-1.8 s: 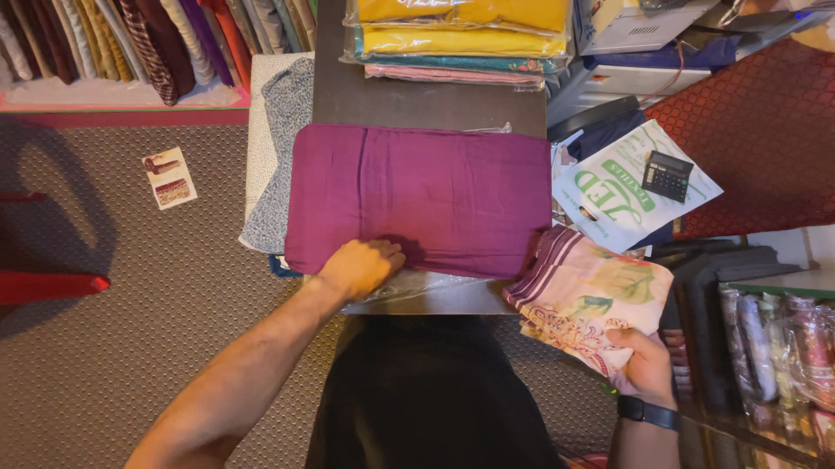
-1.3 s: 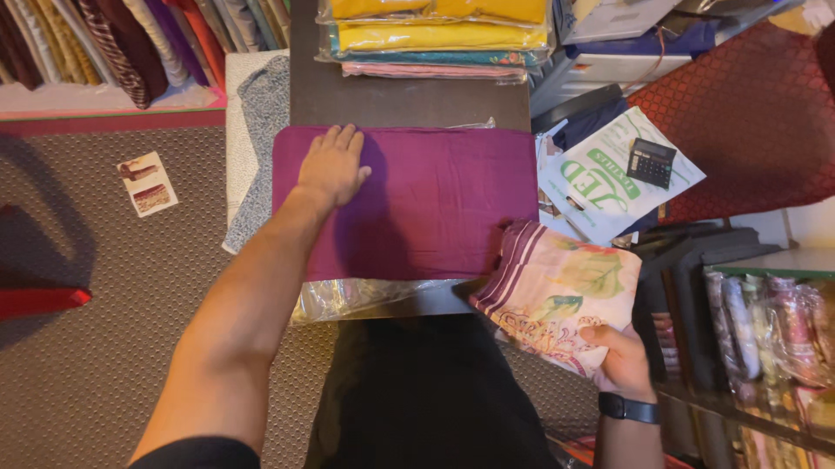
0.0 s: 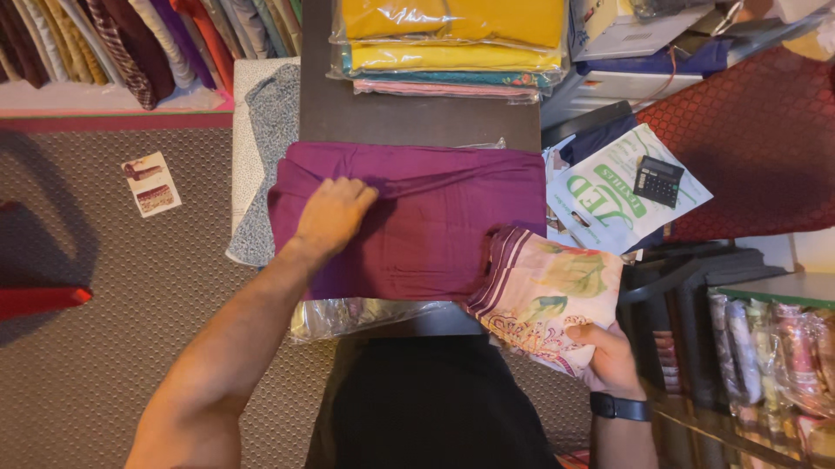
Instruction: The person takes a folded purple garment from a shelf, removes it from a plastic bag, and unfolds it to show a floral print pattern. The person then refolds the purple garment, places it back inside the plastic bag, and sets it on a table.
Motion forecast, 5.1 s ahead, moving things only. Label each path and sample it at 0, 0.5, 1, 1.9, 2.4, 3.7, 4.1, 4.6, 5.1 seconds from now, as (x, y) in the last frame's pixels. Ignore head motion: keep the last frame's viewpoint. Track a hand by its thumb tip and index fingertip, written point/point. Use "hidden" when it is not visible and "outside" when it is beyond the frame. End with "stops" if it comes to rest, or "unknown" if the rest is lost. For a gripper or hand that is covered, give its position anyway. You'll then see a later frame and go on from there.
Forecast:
purple embroidered garment: (410, 219) (394, 219) (363, 227) (284, 248) (285, 290) (450, 228) (459, 225) (482, 229) (461, 225)
pink floral print cloth: (548, 300) (480, 246) (413, 215) (436, 209) (413, 216) hidden hidden hidden hidden
left hand: (354, 205)/(374, 191) (273, 194)/(257, 205) (242, 252)/(269, 248) (177, 228)/(157, 227) (168, 198)/(125, 186) (500, 240)/(465, 223) (478, 235)/(469, 226) (487, 249)/(481, 210) (515, 292)/(513, 249)
right hand: (570, 332)/(572, 276) (495, 275)/(490, 217) (436, 253)/(438, 229) (457, 222)/(470, 197) (451, 240)/(468, 211) (504, 230)/(507, 215) (505, 231)/(506, 216) (565, 229)/(575, 226) (561, 246)/(551, 254)

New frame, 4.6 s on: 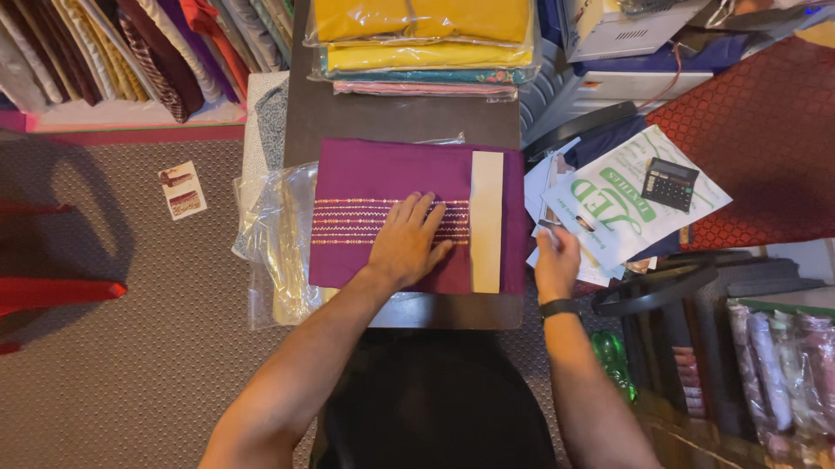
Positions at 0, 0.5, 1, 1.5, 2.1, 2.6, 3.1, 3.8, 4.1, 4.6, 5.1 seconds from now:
purple embroidered garment: (415, 215) (417, 218) (474, 212) (392, 211) (375, 222) (365, 231) (361, 231) (372, 227) (386, 223) (398, 223) (392, 217)
left hand: (449, 244)/(442, 205) (476, 287)/(479, 246) (472, 238)/(475, 226) (267, 186)/(323, 172) (298, 255)/(297, 256) (282, 253)/(284, 246) (280, 256)/(299, 251) (309, 272)/(319, 257) (346, 302)/(346, 264) (341, 272)/(322, 259) (339, 219)/(323, 227)
right hand: (540, 228)/(553, 226) (543, 247)/(536, 257) (521, 245)/(539, 226) (421, 277)/(408, 234) (405, 296)/(385, 262) (323, 166)/(325, 145) (302, 177)/(309, 158) (336, 159)/(313, 150) (406, 136)/(405, 119) (342, 159)/(344, 146) (349, 249)/(350, 211)

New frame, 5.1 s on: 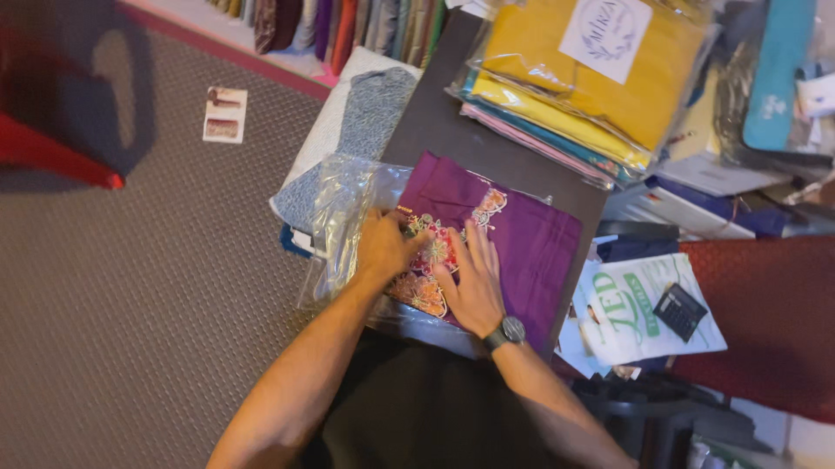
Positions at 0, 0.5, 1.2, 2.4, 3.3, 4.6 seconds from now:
purple embroidered garment: (485, 250) (479, 253) (641, 170) (480, 226) stops
left hand: (433, 230)/(407, 227) (427, 228)/(390, 201) (552, 212)/(582, 157) (404, 267)/(394, 258) (430, 253)/(412, 223) (448, 270)/(430, 237)
right hand: (437, 264)/(451, 229) (512, 296)/(546, 277) (689, 281)/(636, 248) (507, 294)/(529, 280) (498, 273)/(514, 260) (521, 268)/(526, 277)

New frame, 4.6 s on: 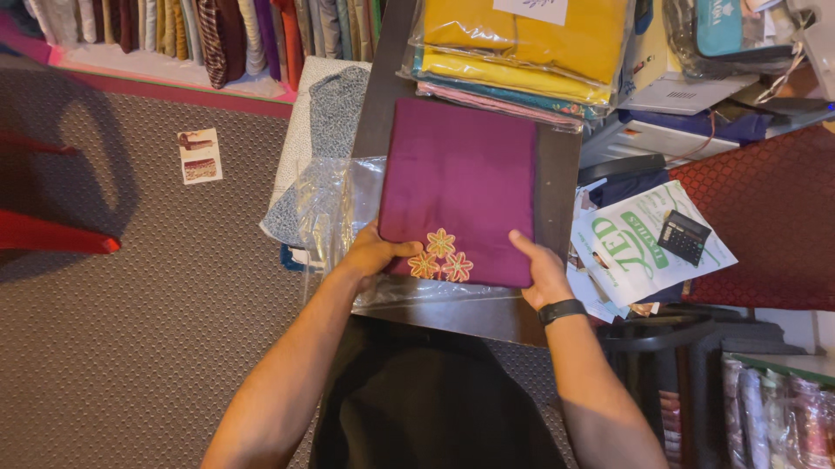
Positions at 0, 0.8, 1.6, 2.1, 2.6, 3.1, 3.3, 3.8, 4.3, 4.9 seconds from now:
purple embroidered garment: (459, 193) (466, 198) (495, 212) (593, 307) (634, 322) (508, 341) (479, 346) (513, 311) (509, 284) (503, 282)
clear plastic bag: (346, 221) (346, 221) (382, 279) (400, 252) (452, 156) (461, 140) (478, 140) (458, 132) (430, 127) (423, 142)
left hand: (433, 247)/(411, 221) (441, 254)/(428, 235) (389, 205)/(365, 169) (391, 212)/(398, 200) (390, 206)/(346, 181) (393, 228)/(397, 222) (426, 222)/(416, 216) (411, 243)/(423, 221) (393, 251)/(411, 224) (383, 243)/(395, 231)
right hand: (504, 227)/(512, 236) (502, 264)/(486, 280) (506, 272)/(511, 272) (587, 390)/(582, 372) (658, 412)/(640, 388) (589, 395)/(575, 391) (564, 383)/(558, 389) (571, 362)/(560, 349) (554, 335)/(550, 331) (537, 335)/(549, 319)

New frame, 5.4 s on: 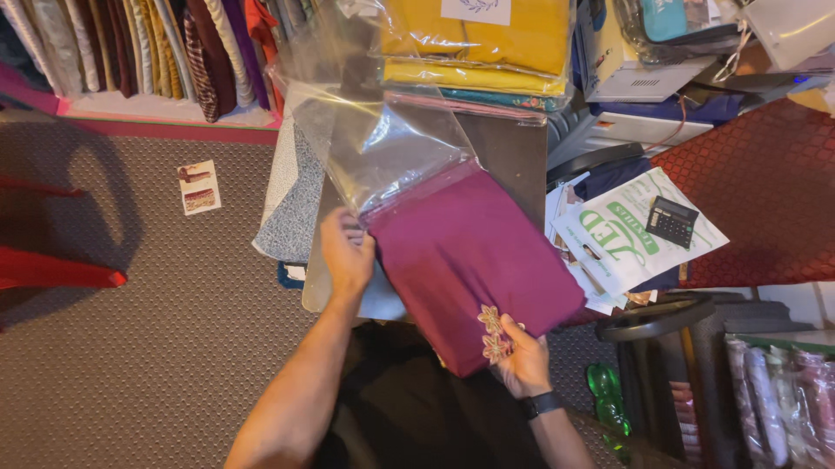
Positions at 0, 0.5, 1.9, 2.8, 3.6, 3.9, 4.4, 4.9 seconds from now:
purple embroidered garment: (470, 266) (461, 259) (433, 243) (436, 239) (436, 254) (434, 255) (434, 267) (428, 265)
clear plastic bag: (378, 133) (381, 130) (385, 113) (392, 116) (410, 139) (415, 141) (418, 150) (414, 148)
left hand: (366, 234)/(350, 209) (356, 233)/(363, 223) (344, 203)/(350, 195) (352, 223)/(358, 215) (359, 243)/(367, 237) (358, 241)/(368, 237) (351, 270)/(361, 263) (354, 270)/(363, 265)
right hand: (502, 317)/(505, 311) (495, 310)/(490, 301) (497, 165)/(493, 149) (488, 171)/(479, 178) (503, 218)/(496, 216) (497, 214)/(499, 218) (501, 250)/(502, 249) (506, 225)/(494, 234)

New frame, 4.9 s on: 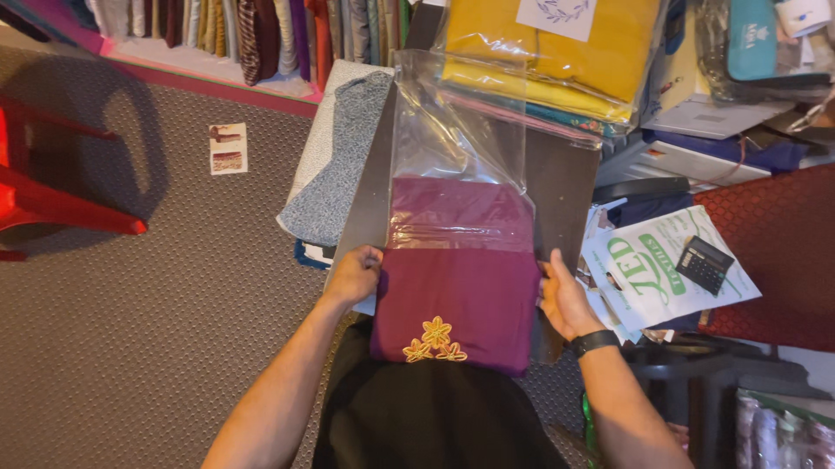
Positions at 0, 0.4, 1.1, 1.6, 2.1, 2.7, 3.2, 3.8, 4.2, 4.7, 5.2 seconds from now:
purple embroidered garment: (455, 276) (455, 273) (454, 272) (453, 272) (454, 268) (456, 269) (466, 252) (481, 228) (476, 214) (478, 207) (486, 206)
clear plastic bag: (461, 154) (455, 150) (453, 150) (462, 174) (462, 183) (463, 185) (466, 169) (477, 150) (466, 139) (469, 132) (473, 134)
left hand: (379, 267)/(388, 263) (379, 265)/(390, 261) (376, 268)/(383, 264) (374, 289)/(382, 286) (373, 295)/(382, 294) (398, 313)/(383, 318) (420, 306)/(417, 297) (427, 271)/(425, 272) (429, 248)/(409, 231) (426, 224)/(429, 219) (432, 225)/(435, 217)
right hand: (545, 253)/(528, 257) (512, 242)/(514, 251) (524, 248)/(521, 249) (530, 295)/(524, 297) (530, 304)/(519, 305) (508, 327)/(532, 331) (551, 315)/(518, 330) (503, 273)/(483, 270) (494, 256)/(479, 244) (467, 244)/(462, 236) (474, 245)/(467, 233)

